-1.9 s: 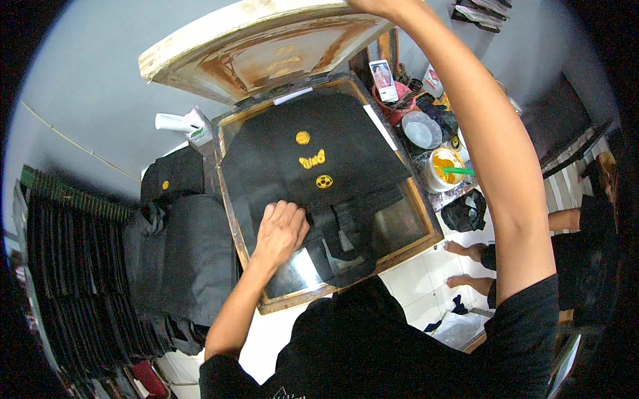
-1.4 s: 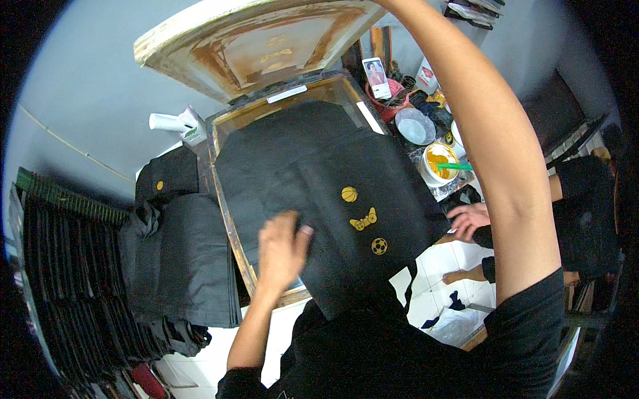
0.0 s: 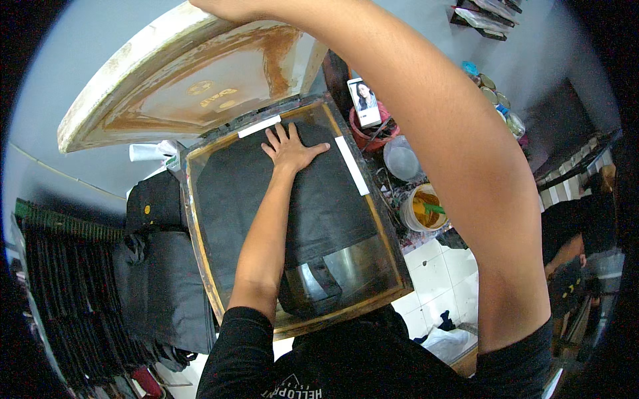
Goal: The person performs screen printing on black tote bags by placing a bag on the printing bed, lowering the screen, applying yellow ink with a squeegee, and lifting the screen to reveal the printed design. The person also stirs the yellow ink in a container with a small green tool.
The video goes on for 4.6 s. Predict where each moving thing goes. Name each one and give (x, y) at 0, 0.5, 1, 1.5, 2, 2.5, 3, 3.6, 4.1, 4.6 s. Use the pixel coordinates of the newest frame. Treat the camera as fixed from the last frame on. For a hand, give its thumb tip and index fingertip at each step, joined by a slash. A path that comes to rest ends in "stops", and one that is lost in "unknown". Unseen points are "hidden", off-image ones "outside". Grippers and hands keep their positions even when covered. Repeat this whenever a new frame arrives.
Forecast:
wooden screen printing frame: (200, 88) (197, 87) (271, 192) (274, 200) (274, 200) (274, 200) (274, 200) (251, 182) (226, 85) (226, 78)
squeegee: (233, 121) (233, 121) (233, 121) (244, 131) (237, 140) (252, 181) (281, 261) (234, 225) hidden hidden
black tote bag: (285, 199) (284, 196) (290, 295) (290, 295) (290, 295) (290, 295) (290, 295) (290, 295) (290, 295) (280, 295)
left hand: (328, 149)/(289, 123) (327, 146)/(286, 120) (223, 294)/(237, 283) (259, 303)/(279, 300) (231, 152)/(222, 140) (243, 191)/(235, 180) (267, 274)/(260, 258) (231, 291)/(145, 278) (256, 278)/(237, 257) (253, 331)/(229, 312)
right hand: outside outside (254, 81)/(266, 64) (259, 125)/(252, 105) (255, 144)/(257, 128) (271, 183)/(274, 168) (302, 254)/(300, 246) (291, 218)/(269, 203) (191, 3)/outside (198, 6)/outside

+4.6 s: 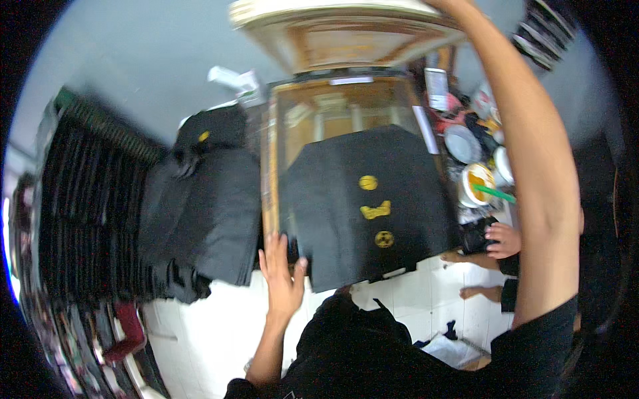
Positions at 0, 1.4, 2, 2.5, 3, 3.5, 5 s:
wooden screen printing frame: (344, 30) (334, 27) (343, 23) (343, 26) (341, 25) (341, 33) (333, 37)
black tote bag: (202, 214) (314, 180) (345, 161) stops
black tote bag with yellow print: (212, 130) (212, 130) (212, 130) (216, 129) (269, 119) (363, 194) (385, 215)
left hand: (302, 262)/(282, 238) (383, 182)/(372, 184) (309, 120)/(303, 118) (210, 152)/(212, 139) (251, 160)/(256, 149) (450, 240)/(454, 233) (306, 194)/(290, 166)

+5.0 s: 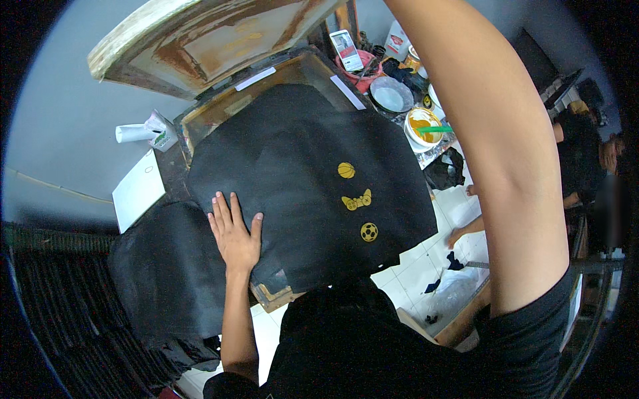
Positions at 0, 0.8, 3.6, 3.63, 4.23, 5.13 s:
wooden screen printing frame: (220, 42) (224, 35) (278, 110) (276, 122) (282, 140) (280, 137)
squeegee: hidden hidden (252, 58) (267, 74) (289, 155) (252, 112)
left hand: (257, 215)/(230, 195) (249, 202)/(225, 178) (215, 208)/(231, 200) (237, 216)/(247, 217) (286, 245)/(289, 263) (243, 123)/(234, 116)
right hand: outside outside (294, 53)/(292, 32) (302, 74)/(301, 49) (309, 146)/(301, 135) (270, 115)/(273, 99)

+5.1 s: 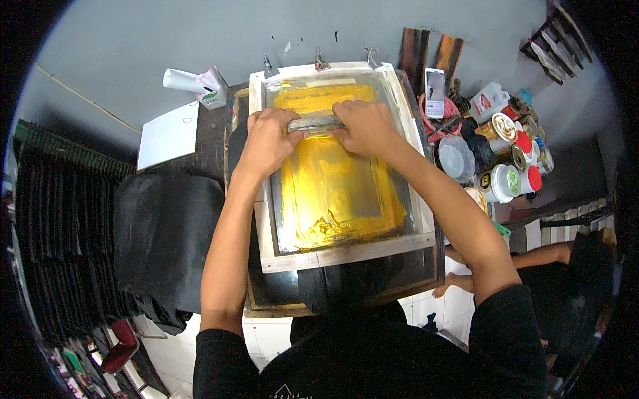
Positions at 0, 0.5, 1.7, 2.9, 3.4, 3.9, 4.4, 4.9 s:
wooden screen printing frame: (334, 168) (334, 168) (327, 33) hidden hidden (312, 32) (334, 163) (335, 166)
squeegee: (316, 124) (330, 228) hidden hidden hidden hidden (339, 223) (325, 126)
black tote bag: hidden hidden hidden (332, 181) (330, 179) (338, 282) stops
left hand: (303, 133)/(296, 119) (312, 241)/(310, 222) (239, 218)/(231, 200) (390, 122)/(356, 88) (393, 122)/(348, 89) (350, 79)/(343, 67) (297, 268)/(302, 277) (297, 273)/(300, 280)
right hand: (333, 133)/(344, 117) (351, 227)/(355, 214) outside unknown

